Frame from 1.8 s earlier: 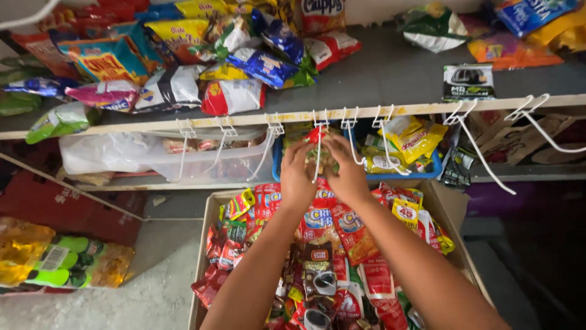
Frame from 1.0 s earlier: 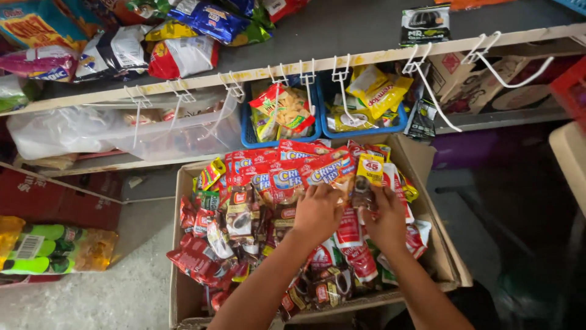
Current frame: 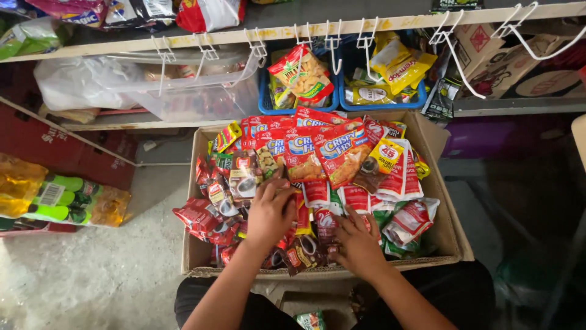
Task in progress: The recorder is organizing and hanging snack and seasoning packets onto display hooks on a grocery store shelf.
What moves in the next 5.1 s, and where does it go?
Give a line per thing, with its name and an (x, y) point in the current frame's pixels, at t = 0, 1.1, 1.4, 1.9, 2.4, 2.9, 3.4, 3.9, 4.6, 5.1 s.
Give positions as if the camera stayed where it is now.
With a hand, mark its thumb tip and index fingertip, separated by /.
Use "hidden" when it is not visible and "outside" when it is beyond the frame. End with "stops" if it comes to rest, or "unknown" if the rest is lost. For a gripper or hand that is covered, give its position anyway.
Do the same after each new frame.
red and green Jolly mushroom packet: (267, 162) (267, 162) (260, 165) (265, 168) (288, 166) (287, 128) (288, 113) (293, 111) (297, 70) (301, 81)
left hand: (292, 202)/(294, 190) (284, 216)/(270, 190) (253, 169)/(247, 159) (264, 172)/(243, 154) (275, 154)/(276, 151) (272, 107)/(266, 102) (273, 84)/(270, 84) (275, 85)/(272, 82) (287, 80)/(292, 53) (275, 142)/(273, 123)
right hand: (332, 258)/(331, 231) (295, 250)/(292, 220) (283, 227)/(293, 208) (273, 227)/(271, 203) (302, 176)/(308, 158) (289, 101)/(288, 97) (286, 84)/(286, 76) (296, 90)/(294, 75) (300, 80)/(297, 47) (304, 118)/(303, 96)

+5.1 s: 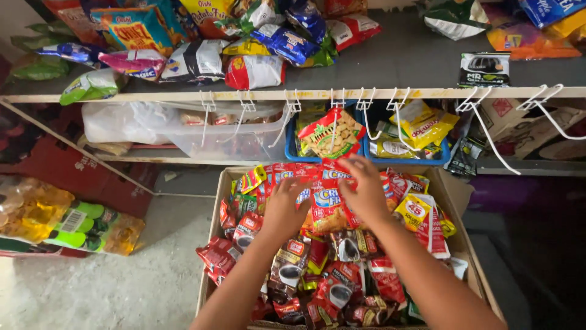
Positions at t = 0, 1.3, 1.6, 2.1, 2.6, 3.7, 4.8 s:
red Crispy Fry packet: (353, 211) (353, 211) (353, 211) (377, 211) (332, 247) (272, 184) (283, 166)
left hand: (309, 201)/(309, 182) (328, 305)/(328, 282) (349, 267)/(346, 243) (370, 226)/(360, 228) (311, 261)/(304, 260) (262, 216)/(234, 182) (279, 186)/(263, 163)
right hand: (339, 180)/(340, 160) (356, 315)/(353, 288) (359, 317)/(359, 289) (357, 314)/(356, 288) (362, 297)/(377, 274) (293, 198)/(290, 195) (301, 179)/(301, 178)

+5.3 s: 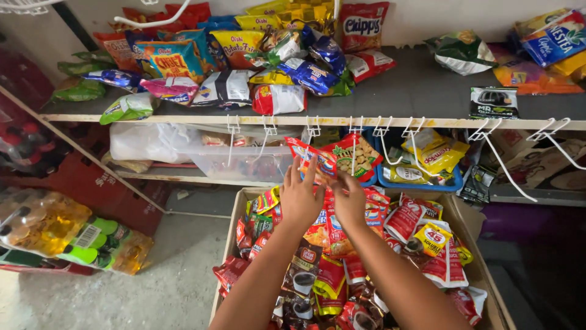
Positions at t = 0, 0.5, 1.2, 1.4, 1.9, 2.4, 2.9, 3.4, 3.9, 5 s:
red and green Jolly mushroom packet: (354, 156) (348, 154) (344, 185) (350, 203) (395, 168) (486, 126) outside outside outside outside
white wire display hook: (354, 142) (352, 143) (351, 188) (354, 211) (408, 195) (569, 157) outside outside outside outside
red Crispy Fry packet: (312, 160) (300, 165) stops
left hand: (321, 188)/(313, 156) (342, 190)/(338, 168) (335, 217)/(337, 190) (342, 229)/(342, 201) (399, 220)/(416, 185) (535, 167)/outside outside outside outside (501, 259)/(523, 237)
right hand: (334, 179)/(336, 170) (351, 151)/(345, 148) (352, 202)/(344, 191) (358, 229)/(344, 214) (419, 228)/(397, 208) (579, 177)/(552, 167) outside outside outside (556, 236)/(520, 228)

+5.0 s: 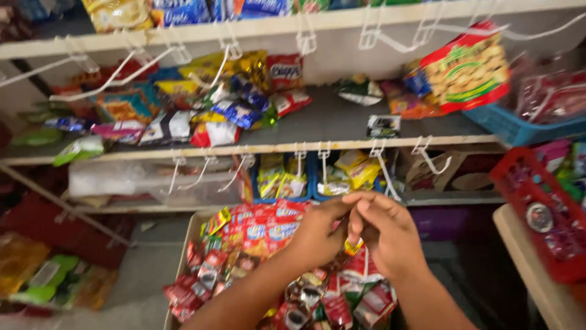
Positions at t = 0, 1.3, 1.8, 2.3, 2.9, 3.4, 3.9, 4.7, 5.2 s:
red Crispy Fry packet: hidden (285, 245) (254, 261) (215, 217) (213, 209) (223, 207) (232, 191) (240, 180) (239, 171)
left hand: (346, 226)/(358, 210) (274, 260)/(264, 249) (241, 270)/(240, 256) (209, 200)/(200, 198) (209, 192)/(199, 193) (214, 189)/(206, 189) (221, 180)/(217, 181) (233, 177)/(228, 167) (232, 169)/(228, 168)
right hand: (364, 204)/(348, 202) (298, 283)/(298, 275) (272, 250)/(272, 240) (231, 213)/(230, 212) (226, 198)/(223, 191) (237, 197)/(233, 199) (248, 180)/(245, 175) (258, 170)/(257, 166) (257, 187)/(263, 165)

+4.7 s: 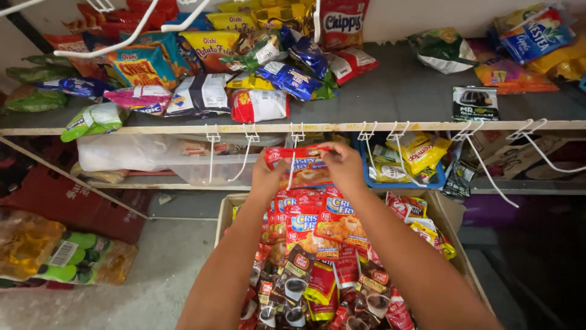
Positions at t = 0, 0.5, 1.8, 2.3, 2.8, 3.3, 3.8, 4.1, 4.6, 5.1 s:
red Crispy Fry packet: (301, 166) (298, 154) (295, 158) (295, 158) (295, 158) (295, 158) (295, 158) hidden hidden hidden
red Crispy Fry packet: (339, 215) (339, 215) (315, 256) (286, 217) (292, 211) (292, 195) (298, 162) (293, 156) stops
red Crispy Fry packet: (309, 230) (309, 230) (309, 230) (309, 230) (309, 230) (309, 230) (309, 230) (309, 230) (313, 235) (331, 245)
left hand: (290, 161)/(282, 146) (286, 150)/(280, 147) (292, 263)/(290, 249) (268, 206)/(256, 208) (266, 199)/(257, 199) (283, 211)/(275, 194) (295, 183)/(281, 154) (296, 192)/(278, 162) (297, 240)/(275, 226) (325, 260)/(316, 252)
right hand: (322, 154)/(320, 148) (319, 175)/(329, 147) (337, 246)/(335, 237) (306, 212)/(304, 207) (308, 204)/(306, 202) (320, 218)/(322, 205) (319, 188)/(321, 161) (323, 190)/(325, 168) (332, 265)/(332, 244) (356, 263)/(374, 243)

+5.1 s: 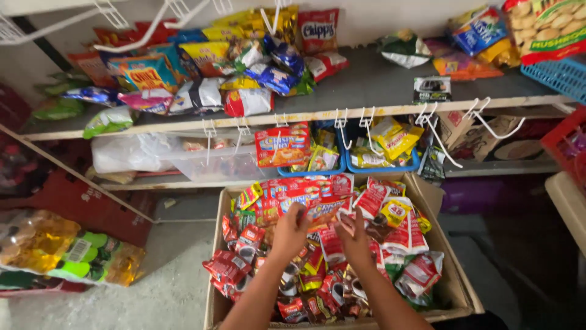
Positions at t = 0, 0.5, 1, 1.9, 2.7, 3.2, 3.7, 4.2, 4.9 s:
red Crispy Fry packet: (319, 213) (286, 205) (284, 187) (285, 167) (287, 148) stops
red Crispy Fry packet: hidden (302, 222) (302, 222) (302, 222) (302, 222) (305, 221) (321, 215) (301, 195) (289, 188)
left hand: (311, 218)/(304, 213) (261, 203)/(242, 188) (254, 184)/(250, 169) (277, 181)/(268, 164) (281, 179)/(269, 160) (295, 218)/(282, 207) (295, 219)/(286, 208) (277, 218)/(251, 192) (262, 202)/(254, 179)
right hand: (340, 224)/(355, 208) (308, 200)/(308, 201) (301, 182)/(300, 182) (304, 184)/(305, 163) (308, 182)/(311, 163) (315, 227)/(318, 213) (341, 233)/(336, 223) (321, 219)/(317, 202) (298, 208)/(297, 187)

